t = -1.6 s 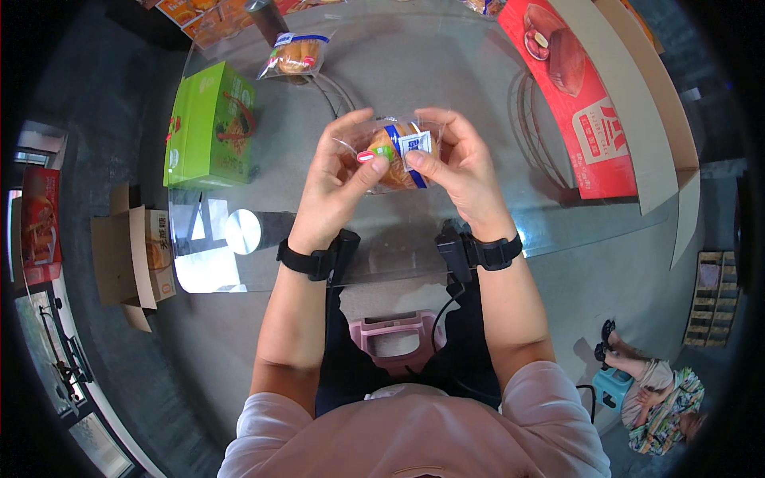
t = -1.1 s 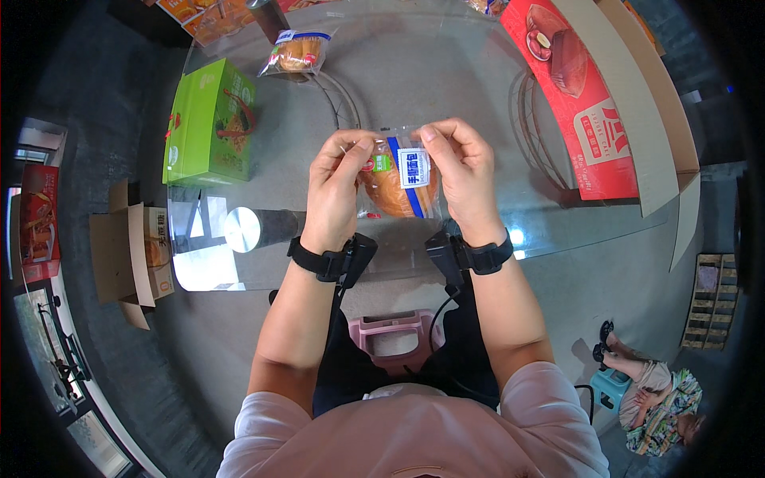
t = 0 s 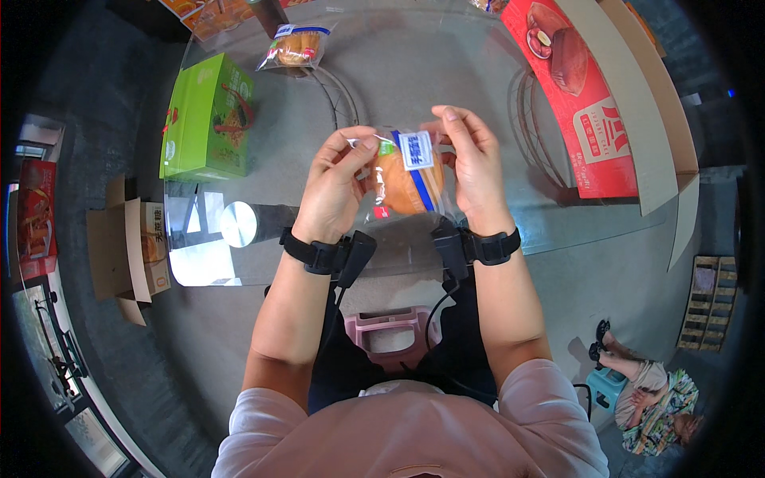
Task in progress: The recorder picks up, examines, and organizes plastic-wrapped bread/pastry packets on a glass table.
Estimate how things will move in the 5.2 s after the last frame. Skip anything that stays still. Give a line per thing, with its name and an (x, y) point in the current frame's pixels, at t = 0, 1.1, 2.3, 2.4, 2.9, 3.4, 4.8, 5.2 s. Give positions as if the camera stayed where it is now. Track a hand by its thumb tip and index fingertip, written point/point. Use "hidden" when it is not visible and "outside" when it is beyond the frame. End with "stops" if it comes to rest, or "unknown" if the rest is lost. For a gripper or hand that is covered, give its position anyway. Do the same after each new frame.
wrapped bread bun with blue stripe: (405, 176) (403, 135) (397, 137) (400, 142) (391, 147) (421, 109) (337, 120) outside
left hand: (369, 143)/(379, 136) (356, 140)/(356, 131) (344, 141)/(340, 143) (347, 144)/(342, 143) (338, 146)/(345, 136) (345, 133)/(357, 124) (329, 128)/(332, 121) (671, 45)/(647, 10)
right hand: (447, 112)/(435, 116) (448, 113)/(448, 107) (444, 134)/(439, 132) (447, 137)/(444, 134) (438, 156)/(438, 133) (452, 141)/(461, 141) (407, 147)/(410, 129) (388, 177)/(383, 154)

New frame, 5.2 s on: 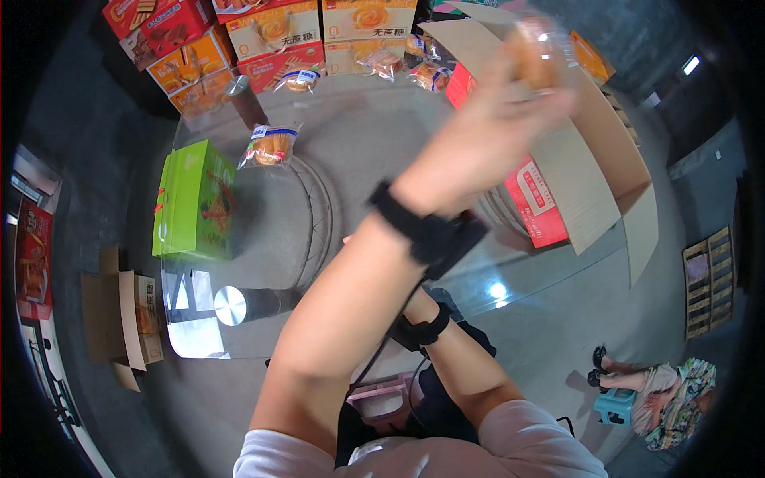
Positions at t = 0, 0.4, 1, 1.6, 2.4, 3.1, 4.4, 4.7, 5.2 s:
wrapped bread bun with blue stripe: (271, 146) (271, 146) (270, 153) (357, 223) (344, 247) (351, 257) (345, 212) (344, 226) (348, 234)
left hand: (564, 97)/(550, 64) (299, 139)/(278, 126) (280, 162)/(252, 152) (352, 245)/(334, 213) (334, 246)/(323, 227) (323, 223)/(334, 221) (337, 238)/(311, 189) (336, 229)/(317, 192) (336, 236)/(326, 220)
right hand: (356, 260)/(351, 240) (361, 252)/(362, 242) (348, 254)/(351, 245) (384, 221)/(390, 197) (371, 230)/(369, 206) (382, 217)/(383, 217) (372, 226)/(380, 186) (363, 238)/(375, 192) (372, 227)/(376, 205)

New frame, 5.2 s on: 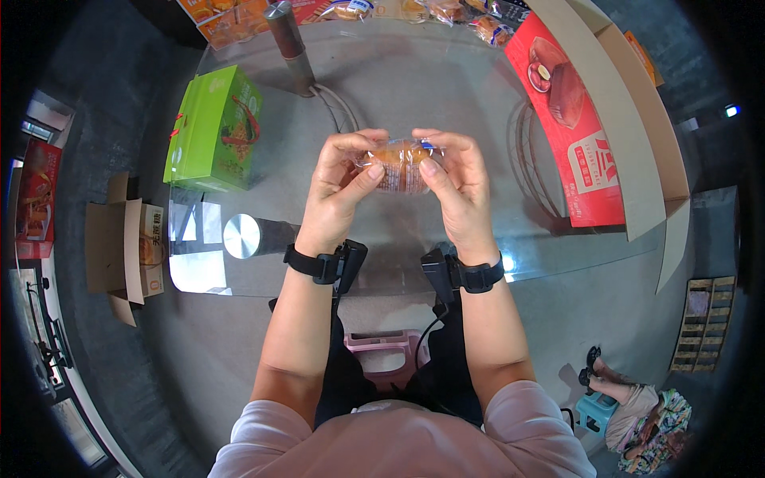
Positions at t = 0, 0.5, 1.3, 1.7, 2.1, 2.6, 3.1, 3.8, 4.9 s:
wrapped bread bun with blue stripe: (400, 165) (405, 171) (391, 161) (385, 151) (385, 142) (405, 140) (414, 141) (414, 164) (390, 176)
left hand: (380, 168)/(371, 148) (384, 168)/(380, 145) (364, 148)/(358, 129) (353, 144)/(346, 130) (344, 141)/(345, 140) (367, 152)/(363, 134) (387, 163)/(366, 119) (398, 180)/(370, 142) (343, 141)/(351, 137)
right hand: (425, 163)/(432, 141) (440, 154)/(437, 143) (424, 158)/(432, 123) (427, 155)/(431, 130) (433, 153)/(442, 124) (416, 165)/(438, 121) (422, 161)/(446, 126) (447, 147)/(439, 141) (416, 164)/(421, 130)

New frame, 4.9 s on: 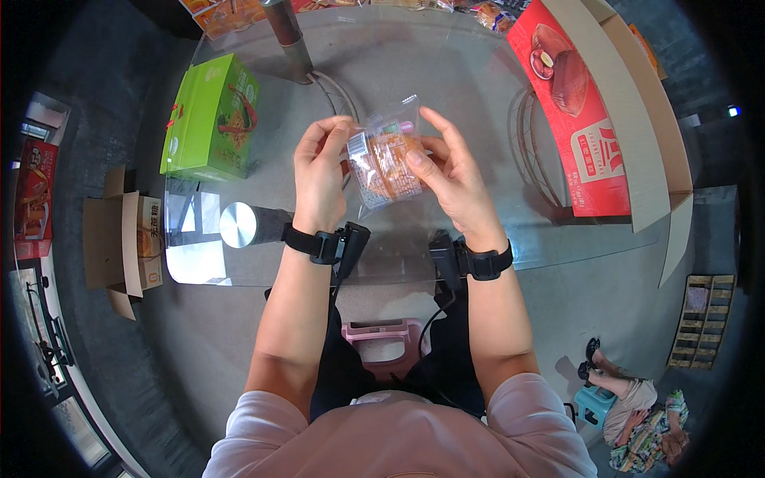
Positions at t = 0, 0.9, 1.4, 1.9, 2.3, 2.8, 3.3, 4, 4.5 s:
wrapped bread bun with blue stripe: (388, 161) (409, 145) (413, 149) (401, 132) (393, 74) (679, 78) hidden hidden hidden
wrapped bread bun with blue stripe: outside outside outside outside outside outside outside outside (368, 17)
left hand: (340, 127)/(348, 122) (385, 167)/(383, 138) (393, 167)/(386, 148) (388, 153)/(385, 131) (378, 108)/(375, 75) (687, 122)/(636, 22) unknown
right hand: (415, 149)/(421, 115) (430, 144)/(436, 126) (447, 133)/(437, 135) (416, 161)/(428, 120) (406, 170)/(411, 140) (393, 178)/(395, 150) (391, 181)/(383, 156) (397, 205)/(400, 176) (388, 203)/(391, 175)

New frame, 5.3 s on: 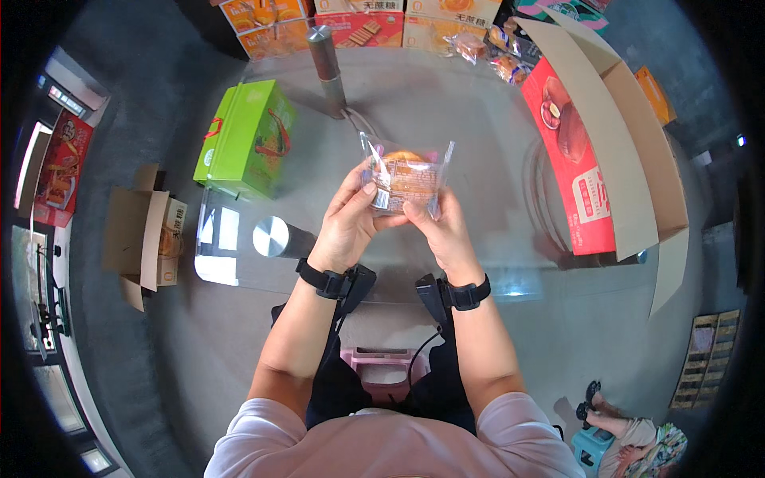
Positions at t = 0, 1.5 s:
wrapped bread bun with blue stripe: (406, 179) (406, 220)
left hand: (371, 184)/(382, 157) (391, 190)/(391, 188)
right hand: (407, 203)/(413, 170) (429, 189)/(430, 196)

